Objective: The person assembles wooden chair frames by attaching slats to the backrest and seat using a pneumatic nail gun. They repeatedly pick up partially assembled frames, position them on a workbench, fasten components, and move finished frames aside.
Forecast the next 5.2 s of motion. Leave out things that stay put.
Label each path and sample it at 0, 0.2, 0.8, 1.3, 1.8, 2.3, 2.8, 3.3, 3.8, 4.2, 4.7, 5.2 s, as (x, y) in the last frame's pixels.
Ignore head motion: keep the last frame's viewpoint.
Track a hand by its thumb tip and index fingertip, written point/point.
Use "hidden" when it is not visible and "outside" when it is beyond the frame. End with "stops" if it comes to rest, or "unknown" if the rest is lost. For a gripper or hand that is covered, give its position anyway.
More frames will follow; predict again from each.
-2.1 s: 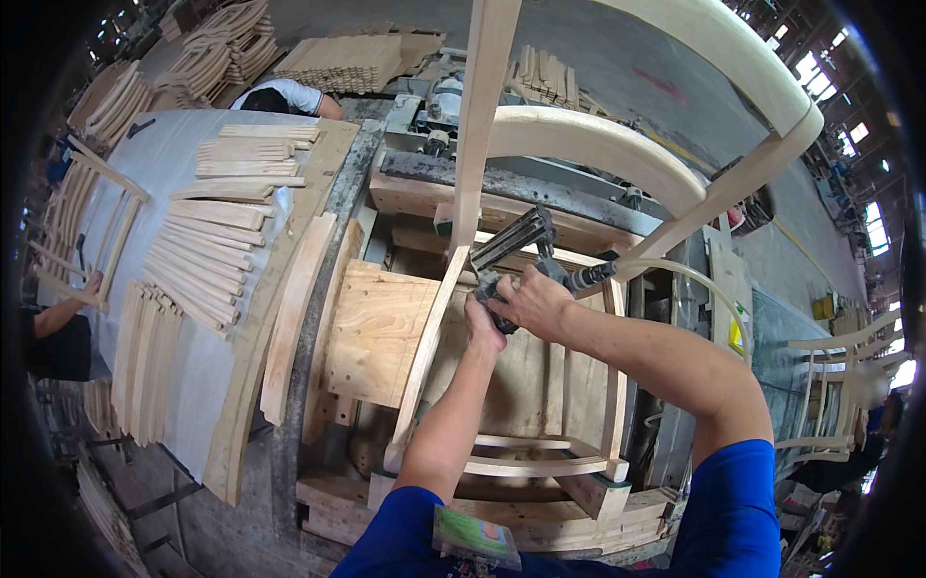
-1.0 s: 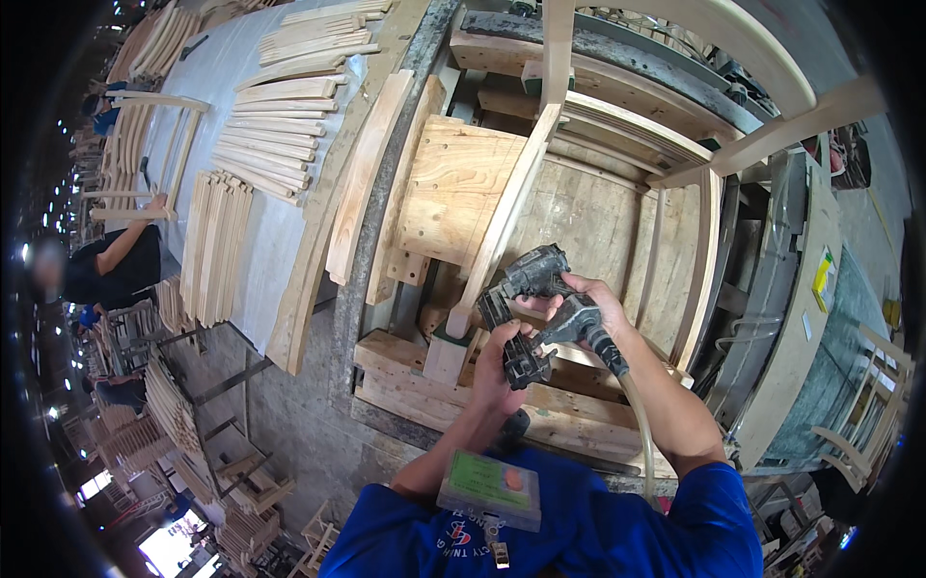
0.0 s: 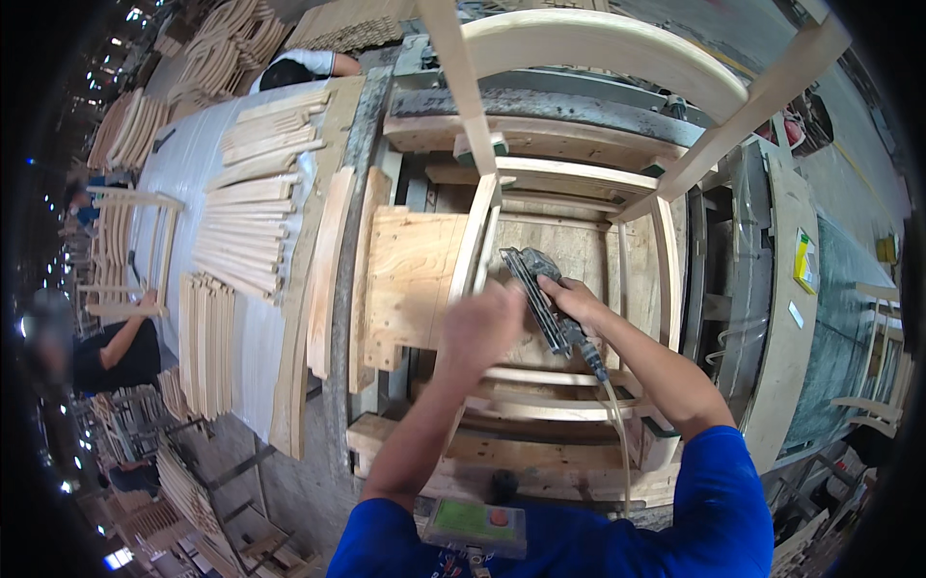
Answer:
pneumatic nail gun: (547, 299) (535, 278) (516, 259) (516, 265) (499, 333) (502, 336) (578, 273) (589, 265) (582, 265) (566, 304) (595, 331) (594, 327)
left hand: (514, 287)/(501, 295) (471, 225)/(447, 211) (476, 224)/(451, 218) (478, 225)/(456, 219) (478, 223)/(455, 223) (478, 222)/(455, 221) (475, 224)/(453, 220) (473, 226)/(453, 219) (474, 225)/(453, 223) (480, 222)/(460, 216) stops
right hand: (542, 278)/(545, 302) (527, 256)/(525, 282) (509, 241)/(506, 262) (509, 251)/(505, 271) (499, 333)/(511, 319) (497, 336)/(507, 323) (581, 257)/(560, 275) (601, 244)/(579, 260) (589, 253)/(573, 264) (566, 301)/(565, 299) (587, 341)/(584, 338) (589, 335)/(588, 331)

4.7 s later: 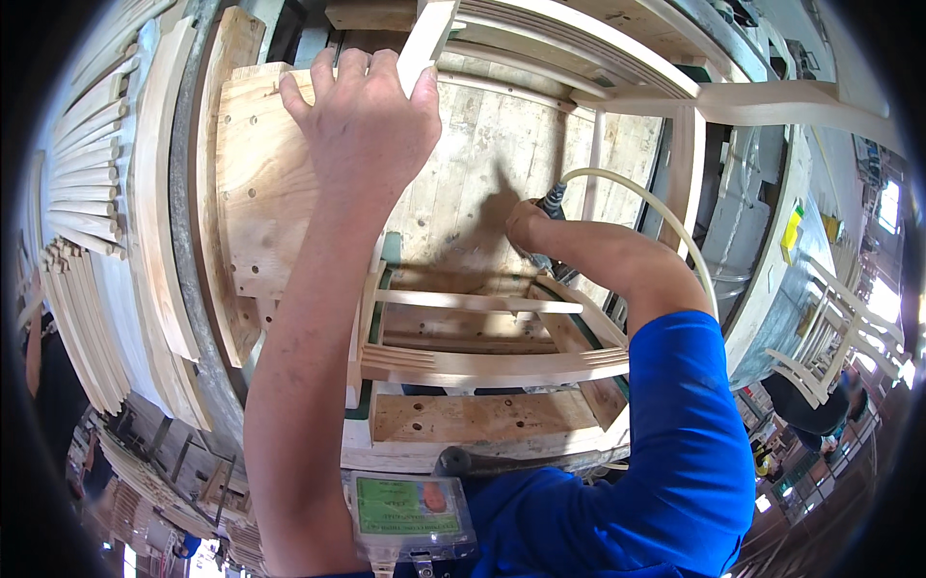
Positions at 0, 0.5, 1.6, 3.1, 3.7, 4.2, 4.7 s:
pneumatic nail gun: (547, 236) (548, 232) (717, 376) (687, 337) stops
wooden chair frame: (557, 94) (557, 94) (557, 94) (684, 60) (901, 340) hidden hidden
left hand: (421, 79)/(387, 65) (426, 73)/(390, 58) (365, 201)/(334, 115) (431, 171)/(415, 93) unknown
right hand: (531, 244)/(527, 238) (537, 238)/(534, 231) (717, 389)/(726, 387) (699, 292)/(701, 287) (785, 440)/(785, 430) outside unknown

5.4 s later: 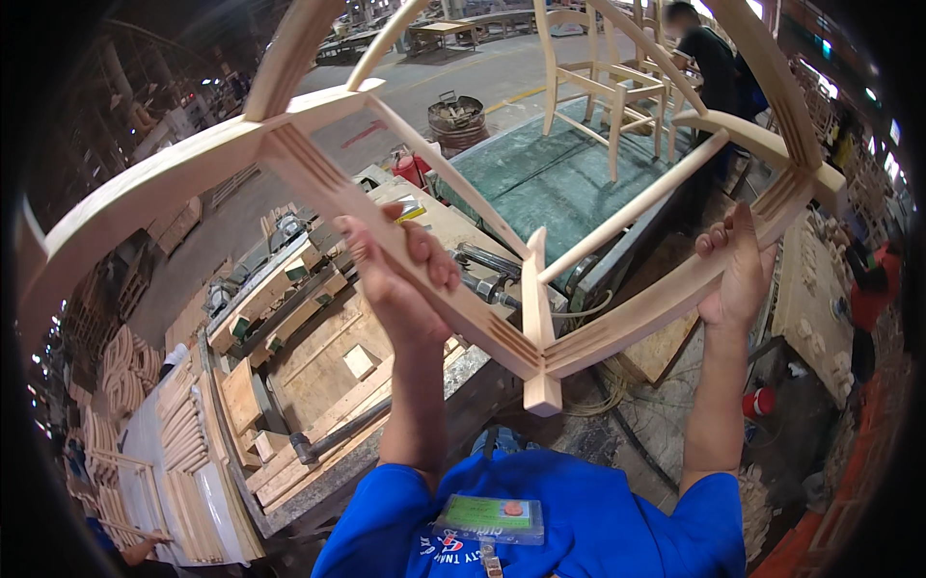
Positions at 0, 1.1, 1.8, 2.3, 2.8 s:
wooden chair frame: (463, 144) (534, 102) (537, 107) (538, 117) (551, 119)
left hand: (336, 233)/(399, 213) (525, 144)/(519, 147) (535, 123)/(525, 127) (517, 134)/(512, 137) (502, 141)/(497, 154)
right hand: (742, 205)/(744, 210) (640, 150)/(640, 151) (616, 129)/(615, 133) (594, 124)/(603, 129) (629, 240)/(625, 240)

